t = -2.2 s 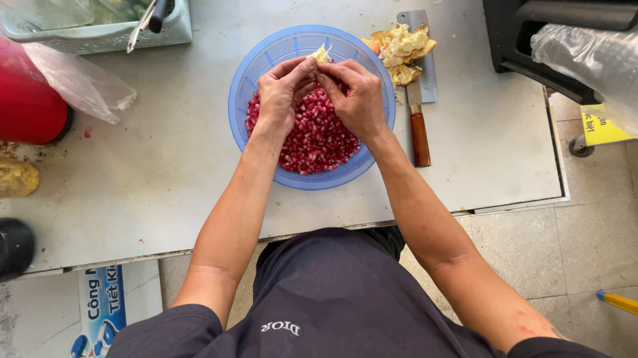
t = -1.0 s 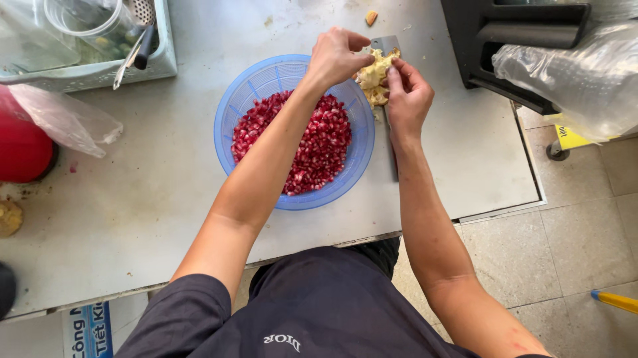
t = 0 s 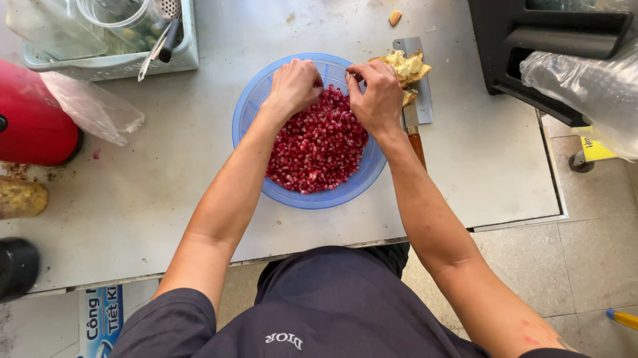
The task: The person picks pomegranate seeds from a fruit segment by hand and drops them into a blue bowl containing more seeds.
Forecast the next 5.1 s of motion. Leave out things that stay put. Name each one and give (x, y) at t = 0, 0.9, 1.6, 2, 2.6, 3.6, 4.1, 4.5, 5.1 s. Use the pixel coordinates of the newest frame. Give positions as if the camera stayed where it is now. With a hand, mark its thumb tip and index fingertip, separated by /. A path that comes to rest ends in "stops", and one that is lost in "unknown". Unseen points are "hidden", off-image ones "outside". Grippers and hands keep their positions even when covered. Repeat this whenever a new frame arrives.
left hand: (315, 88)/(321, 84) (311, 82)/(313, 88) (320, 89)/(323, 88) (331, 80)/(332, 73) unknown
right hand: (348, 73)/(351, 68) (348, 76)/(350, 72) (347, 79)/(348, 74) (365, 65)/(364, 60) (355, 96)/(354, 90) (349, 100)/(350, 95) (341, 88)/(343, 91) (376, 66)/(379, 64) (296, 141)/(292, 135)

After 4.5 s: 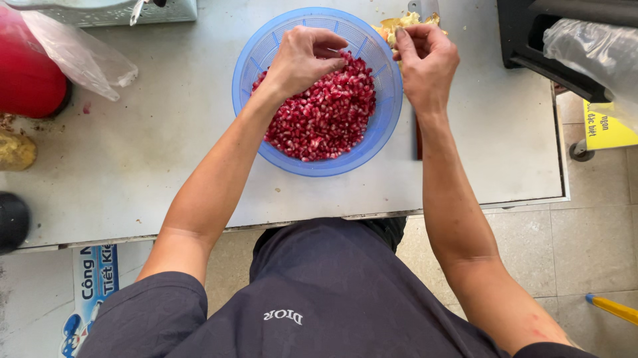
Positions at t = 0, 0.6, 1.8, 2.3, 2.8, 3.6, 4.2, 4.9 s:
blue plastic colander bowl of pomegranate seeds: (317, 92) (317, 92) (317, 92) (317, 92) (313, 80) (322, 57) (324, 73) (314, 77)
left hand: (341, 61)/(343, 44) (291, 62)/(292, 58) (318, 43)/(328, 48) (307, 57)/(308, 46) (240, 29)/(239, 28) (219, 29)/(224, 22) (229, 34)/(236, 24) (225, 48)/(234, 41)
right hand: (395, 35)/(397, 33) (300, 113)/(296, 105) (331, 43)/(335, 42) (386, 39)/(393, 22) (397, 67)/(387, 67) (420, 28)/(401, 31) (417, 51)/(402, 49) (397, 42)/(383, 54)

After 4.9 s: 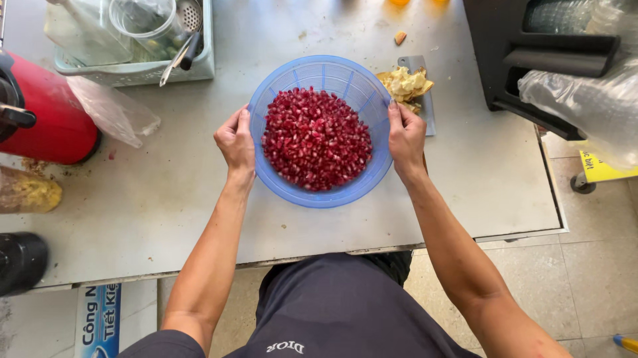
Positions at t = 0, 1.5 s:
left hand: (243, 109)/(250, 102) (282, 90)/(290, 88)
right hand: (393, 101)/(381, 110) (346, 167)/(323, 157)

